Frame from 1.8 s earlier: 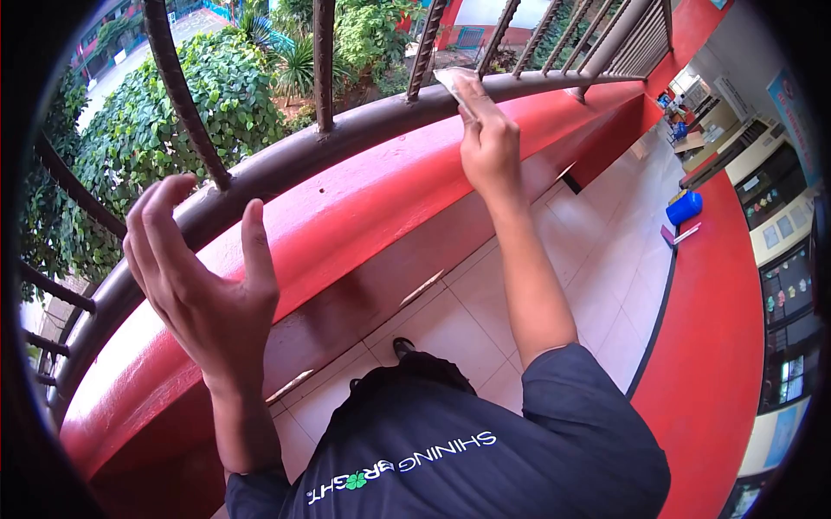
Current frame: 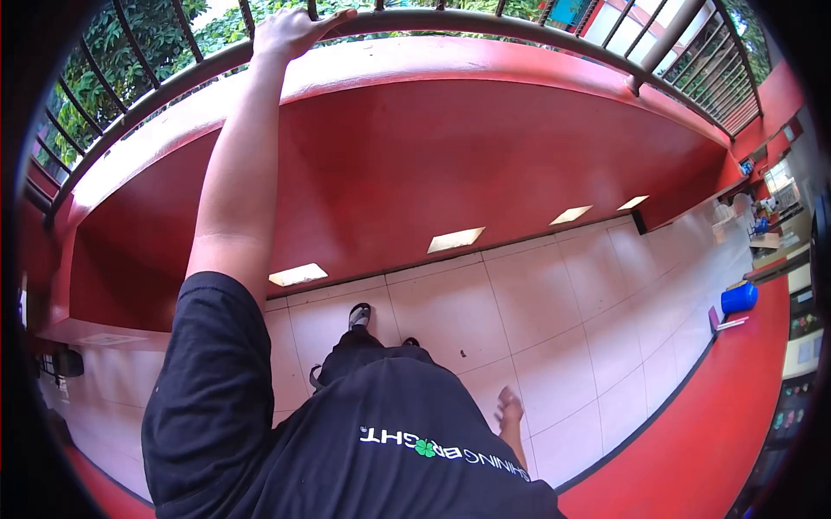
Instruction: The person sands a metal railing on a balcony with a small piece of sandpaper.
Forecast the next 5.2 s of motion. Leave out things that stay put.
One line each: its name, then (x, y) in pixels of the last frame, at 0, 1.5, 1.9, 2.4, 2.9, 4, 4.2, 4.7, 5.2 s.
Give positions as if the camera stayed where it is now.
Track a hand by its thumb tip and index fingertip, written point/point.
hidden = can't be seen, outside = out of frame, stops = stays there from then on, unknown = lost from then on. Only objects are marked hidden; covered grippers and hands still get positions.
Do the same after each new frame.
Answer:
small brown piece of sandpaper: (505, 400) (441, 18) (514, 45) (416, 4) (420, 3) (500, 53) (616, 161) (525, 68) (539, 107)
left hand: (351, 19)/(298, 43) (332, 54)/(305, 24) (335, 52)/(305, 24) (335, 54)/(305, 23) (338, 55)/(306, 22) (331, 58)/(307, 20) (337, 52)/(307, 13) (335, 52)/(307, 16) (339, 56)/(309, 22)
right hand: (511, 393)/(509, 393) (458, 44)/(435, 14) (512, 49)/(518, 43) (427, 22)/(413, 0) (426, 17)/outside (504, 56)/(501, 45) (609, 166)/(618, 160) (520, 69)/(517, 73) (534, 110)/(534, 102)

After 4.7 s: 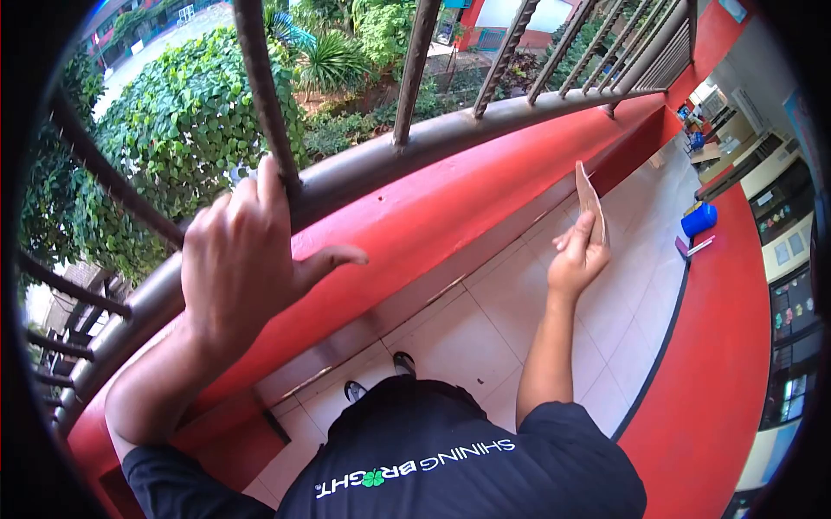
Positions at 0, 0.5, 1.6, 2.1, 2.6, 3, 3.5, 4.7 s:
small brown piece of sandpaper: (588, 201) (583, 223) (609, 215) (592, 280) (495, 131) (487, 131) (484, 137) (512, 137)
left hand: (361, 254)/(266, 174) (364, 253)/(271, 180) (352, 252)/(260, 188) (359, 257)/(255, 185) (362, 243)/(256, 179) (368, 257)/(258, 165) (366, 261)/(266, 180) (358, 255)/(263, 202)
right hand: (588, 210)/(572, 201) (581, 231)/(573, 212) (613, 236)/(609, 218) (597, 283)/(594, 282) (504, 164)/(488, 118) (492, 164)/(479, 123) (484, 162)/(476, 129) (498, 135)/(504, 125)

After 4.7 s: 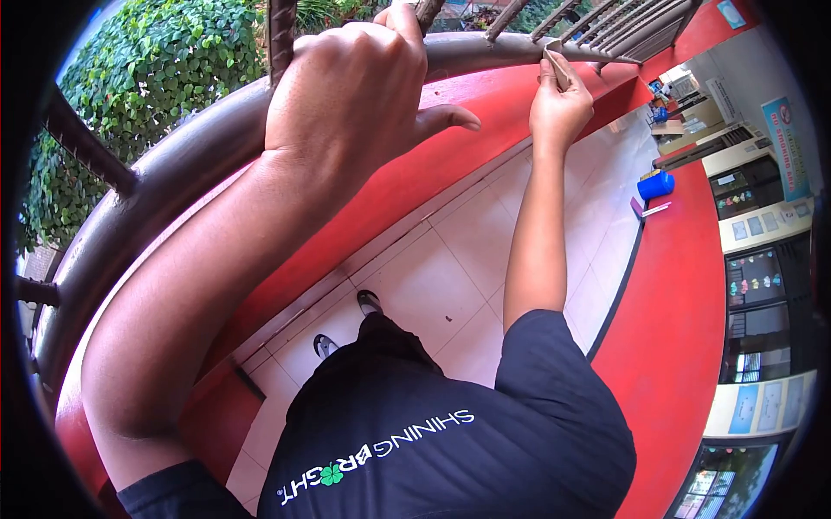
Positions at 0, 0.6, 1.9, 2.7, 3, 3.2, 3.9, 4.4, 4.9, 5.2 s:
small brown piece of sandpaper: (556, 64) (548, 51) (547, 54) (618, 124) (466, 362) (481, 338) (575, 153) (544, 41) (564, 126) (573, 104)
left hand: (460, 121)/(372, 50) (462, 119)/(373, 51) (455, 115)/(371, 46) (451, 118)/(367, 51) (470, 118)/(368, 51) (476, 118)/(376, 51) (433, 98)/(396, 40) (397, 71)/(383, 22) (388, 59)/(383, 39) (385, 67)/(385, 37)
right hand: (545, 59)/(549, 53) (549, 58)/(541, 39) (548, 57)/(540, 41) (609, 130)/(609, 121) (469, 337)/(469, 335) (451, 370)/(450, 366) (568, 158)/(564, 148) (556, 52)/(549, 34) (569, 110)/(552, 93) (575, 108)/(565, 97)

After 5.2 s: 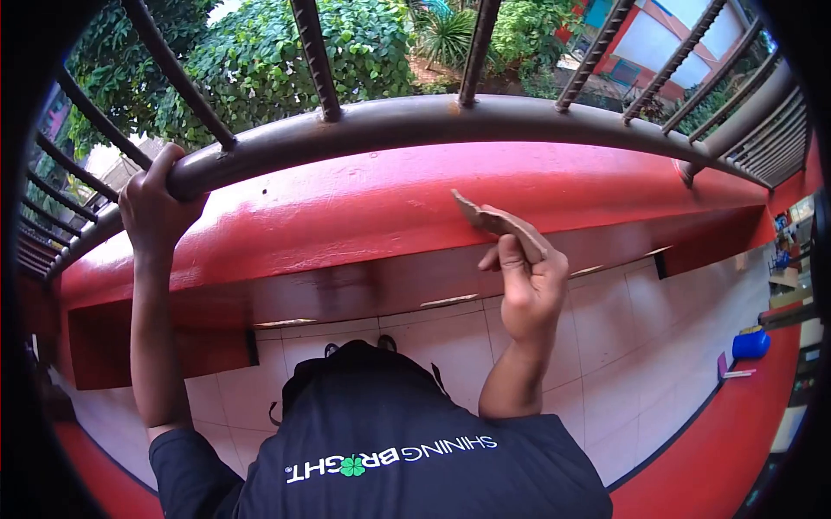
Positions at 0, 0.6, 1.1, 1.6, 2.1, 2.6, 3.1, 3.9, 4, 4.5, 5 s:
small brown piece of sandpaper: (500, 226) (511, 171) (346, 104) (346, 91) (353, 104) (354, 129) (335, 254) (502, 334) (517, 319) (297, 151) (243, 158)
left hand: (201, 174)/(184, 157) (203, 173)/(184, 159) (202, 171)/(181, 158) (194, 170)/(177, 158) (192, 171)/(179, 154) (196, 169)/(181, 148) (202, 171)/(180, 149) (184, 207)/(127, 161) (157, 213)/(99, 189) (116, 234)/(87, 210) (119, 238)/(93, 209)
right hand: (498, 234)/(485, 211) (501, 191)/(498, 154) (332, 121)/(362, 63) (342, 102)/(385, 36) (341, 109)/(405, 26) (337, 129)/(421, 47) (364, 262)/(449, 189) (504, 339)/(524, 333) (521, 332)/(571, 333) (272, 197)/(265, 144) (256, 196)/(243, 141)

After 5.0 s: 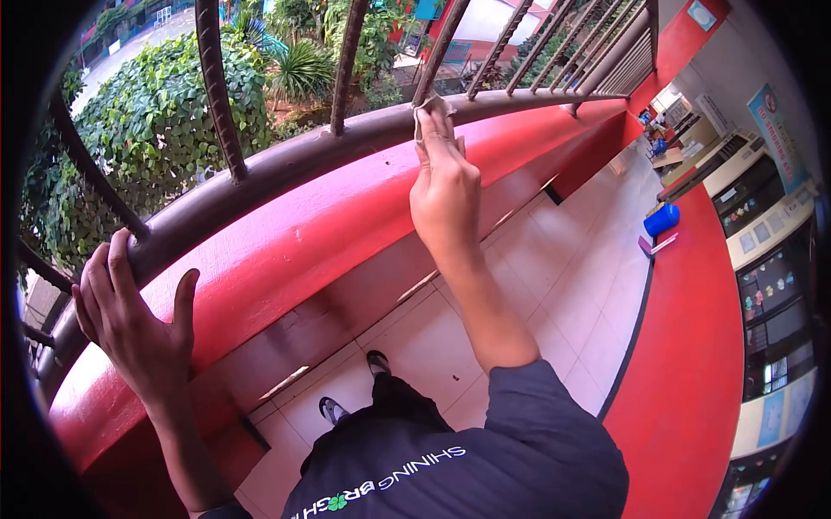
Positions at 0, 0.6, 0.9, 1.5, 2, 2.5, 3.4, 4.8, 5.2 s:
small brown piece of sandpaper: (432, 117) (453, 114) (401, 154) (279, 458) hidden (519, 477) (473, 107) (399, 118) (385, 121)
left hand: (176, 270)/(118, 229) (176, 264)/(119, 229) (180, 271)/(120, 236) (233, 290)/(204, 222) (179, 267)/(117, 246) (182, 278)/(116, 260) (342, 178)/(316, 112) (347, 170)/(304, 141) (350, 177)/(309, 145)
right hand: (451, 141)/(440, 103) (453, 143)/(446, 111) (413, 175)/(400, 148) (352, 477)/(313, 452) outside (507, 463)/(505, 459) (472, 125)/(470, 104) (425, 157)/(404, 115) (411, 161)/(387, 119)

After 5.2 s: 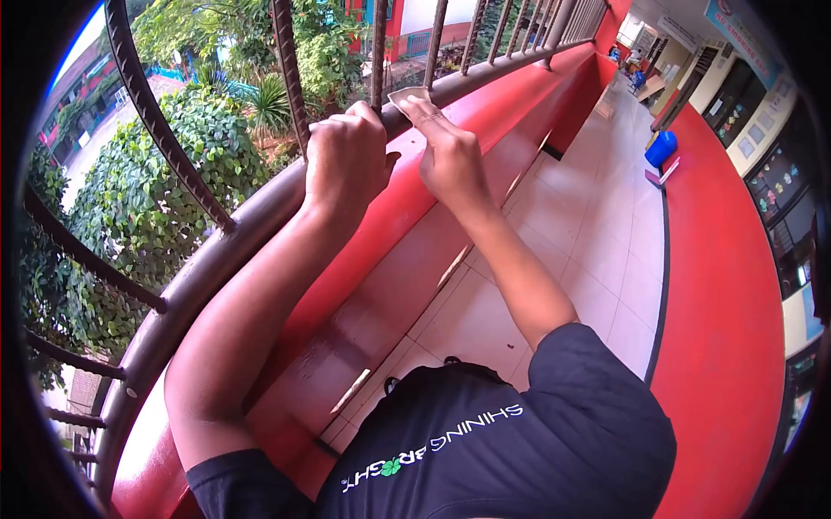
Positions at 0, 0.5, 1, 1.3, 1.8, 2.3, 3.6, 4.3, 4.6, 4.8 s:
small brown piece of sandpaper: (410, 101) (426, 92) (438, 88) (419, 97) (413, 103) (422, 100) (434, 92) (569, 153) (530, 302) (532, 261)
right hand: (439, 127)/(412, 99) (447, 120)/(425, 91) (458, 120)/(429, 91) (453, 116)/(423, 96) (451, 118)/(419, 100) (456, 116)/(426, 97) (455, 105)/(433, 84) (571, 167)/(570, 141) (529, 293)/(533, 286) (539, 254)/(541, 251)

